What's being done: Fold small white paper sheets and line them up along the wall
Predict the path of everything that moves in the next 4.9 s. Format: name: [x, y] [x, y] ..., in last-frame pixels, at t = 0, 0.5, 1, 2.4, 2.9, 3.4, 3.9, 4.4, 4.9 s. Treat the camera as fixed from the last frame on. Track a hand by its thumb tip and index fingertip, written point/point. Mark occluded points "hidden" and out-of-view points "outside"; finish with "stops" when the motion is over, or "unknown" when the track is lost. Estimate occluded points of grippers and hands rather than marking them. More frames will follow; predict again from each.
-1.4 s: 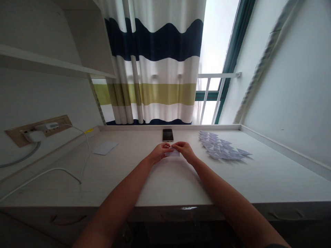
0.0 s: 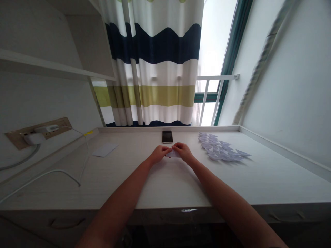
small folded white paper: [172, 154] [173, 153] [173, 154] [170, 148] [170, 148] [170, 146] stops
left hand: [174, 149]/[172, 155] [173, 149]/[172, 156] [175, 151]/[173, 154] [172, 148]/[172, 149] [171, 147]/[171, 149] [171, 147]/[171, 146] [168, 144]/[168, 144] stops
right hand: [172, 147]/[173, 150] [172, 146]/[173, 150] [170, 147]/[171, 149] [173, 147]/[174, 148] [172, 146]/[173, 145] [173, 145]/[175, 143] [173, 146]/[172, 145] [173, 146]/[173, 142] [174, 146]/[173, 142]

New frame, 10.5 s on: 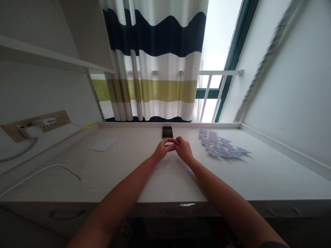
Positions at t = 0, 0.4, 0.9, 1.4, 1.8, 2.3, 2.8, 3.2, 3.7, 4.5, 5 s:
left hand: [176, 145]/[176, 142] [173, 142]/[172, 138] [170, 140]/[171, 138] [171, 140]/[170, 140] [172, 142]/[169, 140] [171, 142]/[170, 143] [172, 141]/[171, 142] [170, 139]/[171, 142] [172, 143]/[171, 144] stops

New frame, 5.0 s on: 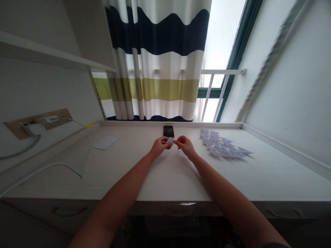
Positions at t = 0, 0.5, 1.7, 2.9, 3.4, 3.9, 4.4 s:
right hand: [173, 141]/[176, 142] [172, 143]/[172, 145] [171, 145]/[172, 148] [173, 144]/[174, 142] [172, 144]/[174, 145] stops

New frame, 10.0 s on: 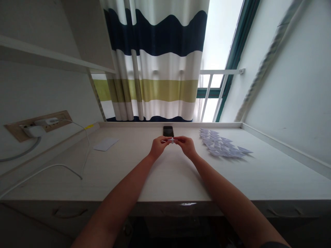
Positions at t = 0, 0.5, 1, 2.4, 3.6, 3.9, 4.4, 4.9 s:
left hand: [172, 142]/[172, 138] [173, 141]/[173, 140] [171, 142]/[171, 142] [174, 144]/[172, 139] [173, 143]/[170, 139] [174, 143]/[171, 138] [174, 145]/[172, 144] [173, 145]/[171, 146]

